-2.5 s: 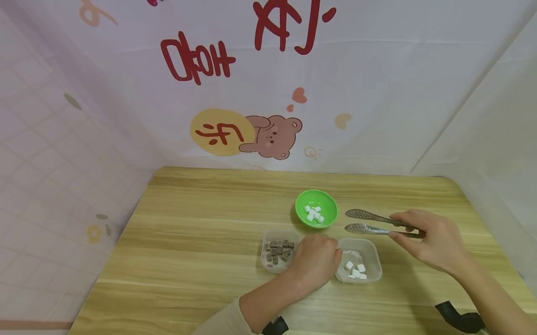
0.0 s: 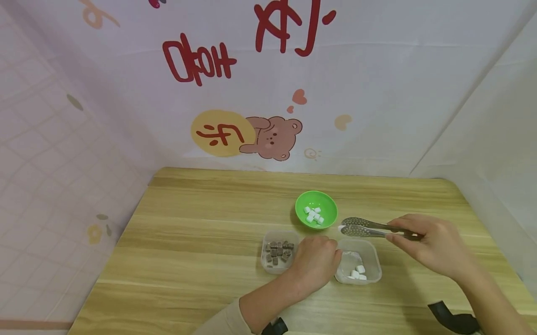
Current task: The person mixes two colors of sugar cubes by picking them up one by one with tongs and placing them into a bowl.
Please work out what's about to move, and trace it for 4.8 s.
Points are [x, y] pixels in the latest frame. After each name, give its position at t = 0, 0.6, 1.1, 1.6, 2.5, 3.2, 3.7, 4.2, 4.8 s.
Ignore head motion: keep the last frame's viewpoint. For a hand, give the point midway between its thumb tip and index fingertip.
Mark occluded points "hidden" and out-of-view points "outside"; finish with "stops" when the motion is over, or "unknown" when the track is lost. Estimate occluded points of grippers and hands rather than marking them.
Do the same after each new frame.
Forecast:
metal tongs: [379, 229] [361, 214] [381, 224] [390, 243] [373, 257] [379, 250] [384, 228] [360, 212] [376, 215]
white sugar cube: [360, 269] [360, 269] [360, 269] [360, 269] hidden [355, 259] [349, 232] [326, 210] hidden
right hand: [391, 236] [371, 219] [389, 228] [402, 246] [393, 257] [392, 254] [395, 233] [370, 217] [386, 220]

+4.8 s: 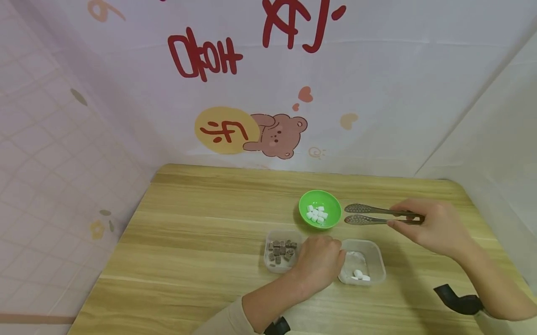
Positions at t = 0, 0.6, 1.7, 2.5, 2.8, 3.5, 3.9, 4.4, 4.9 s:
metal tongs: [382, 216] [394, 246] [376, 260] [394, 244] [389, 228] [370, 212] [391, 224] [393, 247] [377, 256]
white sugar cube: [358, 274] [358, 274] [356, 270] [359, 248] [350, 229] hidden hidden hidden hidden
right hand: [392, 221] [406, 250] [392, 262] [405, 248] [403, 234] [379, 215] [402, 229] [404, 253] [397, 256]

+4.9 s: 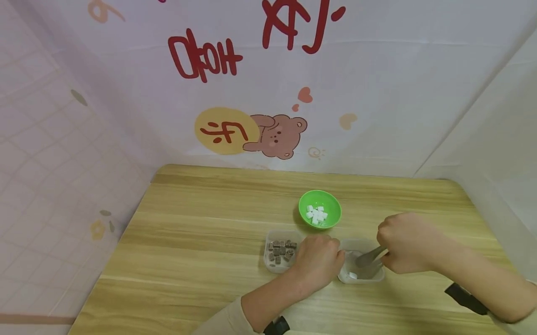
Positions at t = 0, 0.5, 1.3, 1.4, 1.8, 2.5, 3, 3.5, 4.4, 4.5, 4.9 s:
metal tongs: [377, 256] [374, 258] [393, 241] [395, 236] [382, 211] [372, 210] [391, 225] [389, 248] [374, 260] [375, 260] [385, 252]
white sugar cube: hidden hidden [359, 245] [359, 238] [346, 207] [327, 220] hidden hidden hidden hidden hidden
white sugar cube: [353, 274] [353, 274] [353, 274] [353, 274] [353, 274] [353, 274] [353, 274] [353, 274] [350, 272] [350, 271] [353, 260]
right hand: [397, 256] [393, 255] [406, 245] [408, 239] [396, 216] [383, 214] [400, 228] [400, 251] [388, 263] [389, 263] [396, 255]

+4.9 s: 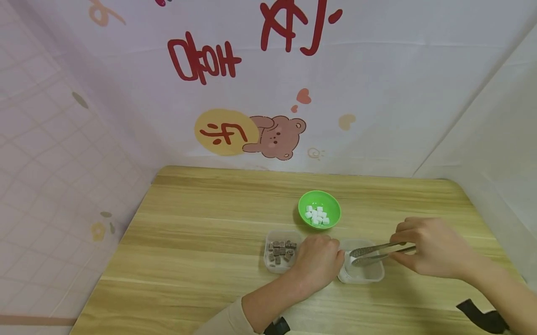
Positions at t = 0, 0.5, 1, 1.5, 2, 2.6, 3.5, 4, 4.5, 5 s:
metal tongs: [383, 251] [382, 231] [364, 208] [372, 211] [395, 239] [379, 260] [372, 256] [373, 255] [390, 245] [373, 219]
white sugar cube: [352, 260] [346, 231] [326, 206] hidden hidden hidden hidden hidden hidden hidden
white sugar cube: hidden hidden hidden hidden hidden hidden hidden hidden [352, 245] [339, 215]
right hand: [395, 255] [394, 233] [374, 212] [382, 216] [405, 242] [390, 262] [381, 260] [380, 259] [404, 249] [386, 227]

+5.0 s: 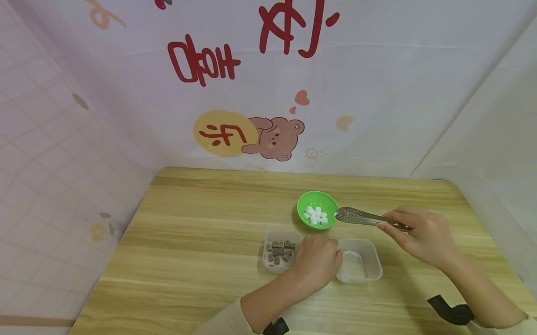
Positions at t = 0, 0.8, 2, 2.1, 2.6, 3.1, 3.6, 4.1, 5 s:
metal tongs: [371, 219] [380, 224] [374, 261] [372, 261] [369, 261] [369, 260] [374, 258] [388, 249] [360, 214]
white sugar cube: hidden hidden hidden hidden hidden [345, 269] [345, 262] [350, 247] [327, 203]
right hand: [384, 226] [392, 230] [386, 260] [384, 261] [381, 265] [382, 265] [382, 261] [399, 253] [368, 223]

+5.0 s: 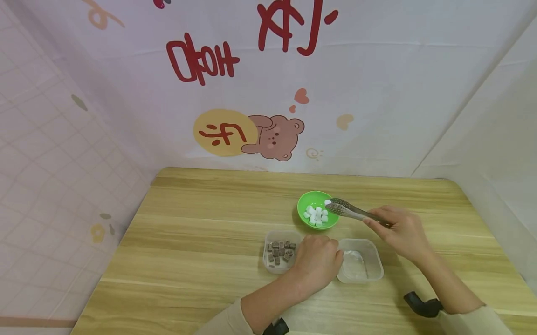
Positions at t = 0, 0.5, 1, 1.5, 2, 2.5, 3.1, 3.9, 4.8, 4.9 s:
metal tongs: [360, 213] [358, 212] [371, 208] [375, 210] [368, 215] [348, 226] [325, 236] [303, 240] [291, 241] [291, 241]
left hand: [337, 258] [337, 258] [337, 257] [331, 246] [310, 225] [283, 216] [271, 224] [269, 240] stops
right hand: [369, 222] [369, 219] [379, 215] [385, 215] [376, 218] [355, 229] [334, 238] [314, 244] [302, 243] [302, 243]

